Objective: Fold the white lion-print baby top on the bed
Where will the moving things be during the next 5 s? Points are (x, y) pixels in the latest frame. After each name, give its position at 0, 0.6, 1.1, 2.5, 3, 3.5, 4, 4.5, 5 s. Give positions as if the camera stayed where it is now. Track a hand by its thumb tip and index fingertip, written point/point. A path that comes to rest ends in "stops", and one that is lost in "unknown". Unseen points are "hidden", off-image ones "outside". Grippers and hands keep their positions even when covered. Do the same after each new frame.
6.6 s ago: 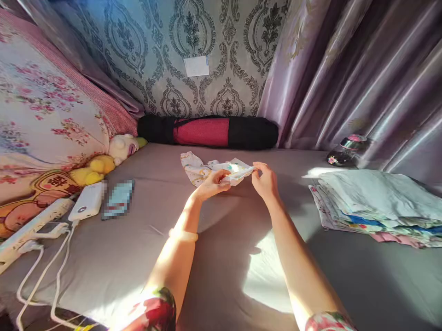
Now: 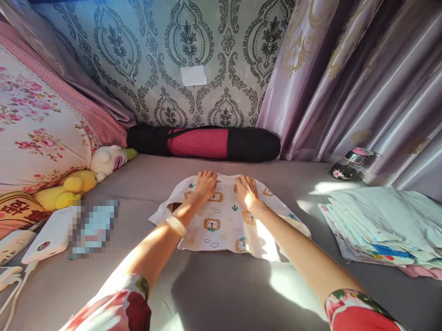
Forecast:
left hand: (216, 181)/(216, 180) (221, 193)/(220, 185) (232, 190)/(234, 187) (261, 195)/(258, 186) (264, 197)/(258, 186) (261, 194)/(257, 185) (260, 194)/(255, 185) (261, 193)/(257, 186) (264, 196)/(258, 186)
right hand: (238, 186)/(235, 183) (227, 194)/(228, 186) (292, 208)/(291, 212) (286, 187)/(291, 185) (302, 192)/(310, 191) unknown

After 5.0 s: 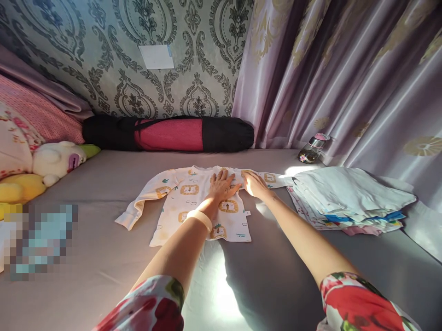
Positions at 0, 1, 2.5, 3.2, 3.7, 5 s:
left hand: (239, 183)/(234, 174) (209, 187)/(209, 178) (115, 173)/(121, 173) (144, 172)/(142, 172) (169, 183)/(168, 186) (167, 217)/(163, 217)
right hand: (246, 180)/(241, 175) (226, 178)/(225, 172) (179, 176)/(182, 169) (173, 178)/(179, 171) (176, 178)/(177, 170) (242, 213)/(243, 211)

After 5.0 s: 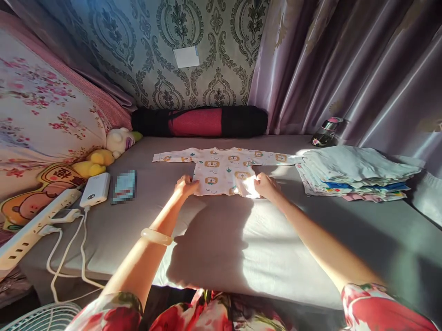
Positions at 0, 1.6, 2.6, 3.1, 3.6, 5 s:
left hand: (197, 181)/(194, 182) (225, 174)/(224, 168) (228, 171)/(225, 170) (231, 164)/(228, 165) (253, 162)/(253, 158) unknown
right hand: (255, 181)/(256, 181) (229, 174)/(231, 171) unknown

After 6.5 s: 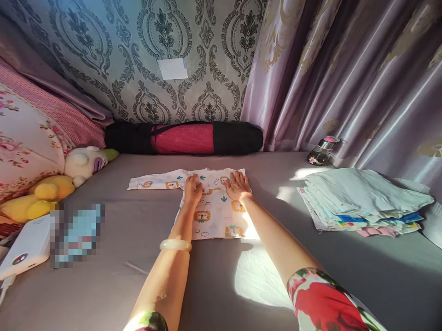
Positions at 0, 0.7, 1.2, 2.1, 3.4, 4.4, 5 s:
right hand: (226, 181)/(232, 173) (232, 178)/(238, 172) (238, 170)/(238, 172) (230, 173)/(230, 166) (198, 180)/(200, 174) (183, 183)/(178, 183) (190, 180)/(190, 177)

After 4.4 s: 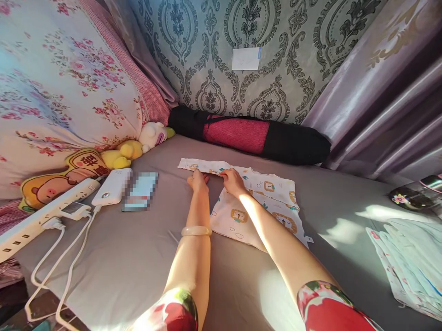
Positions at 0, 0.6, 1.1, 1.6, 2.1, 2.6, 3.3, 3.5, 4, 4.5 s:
left hand: (199, 168)/(198, 168) (202, 163)/(201, 159) (228, 154)/(224, 156) unknown
right hand: (225, 176)/(219, 175) (231, 175)/(231, 172) (224, 172)/(228, 169) (284, 176)/(266, 175) (302, 178)/(278, 174) (302, 180)/(297, 181) (265, 188)/(264, 181) (264, 188)/(264, 181) (266, 187)/(267, 181) (263, 186)/(261, 178)

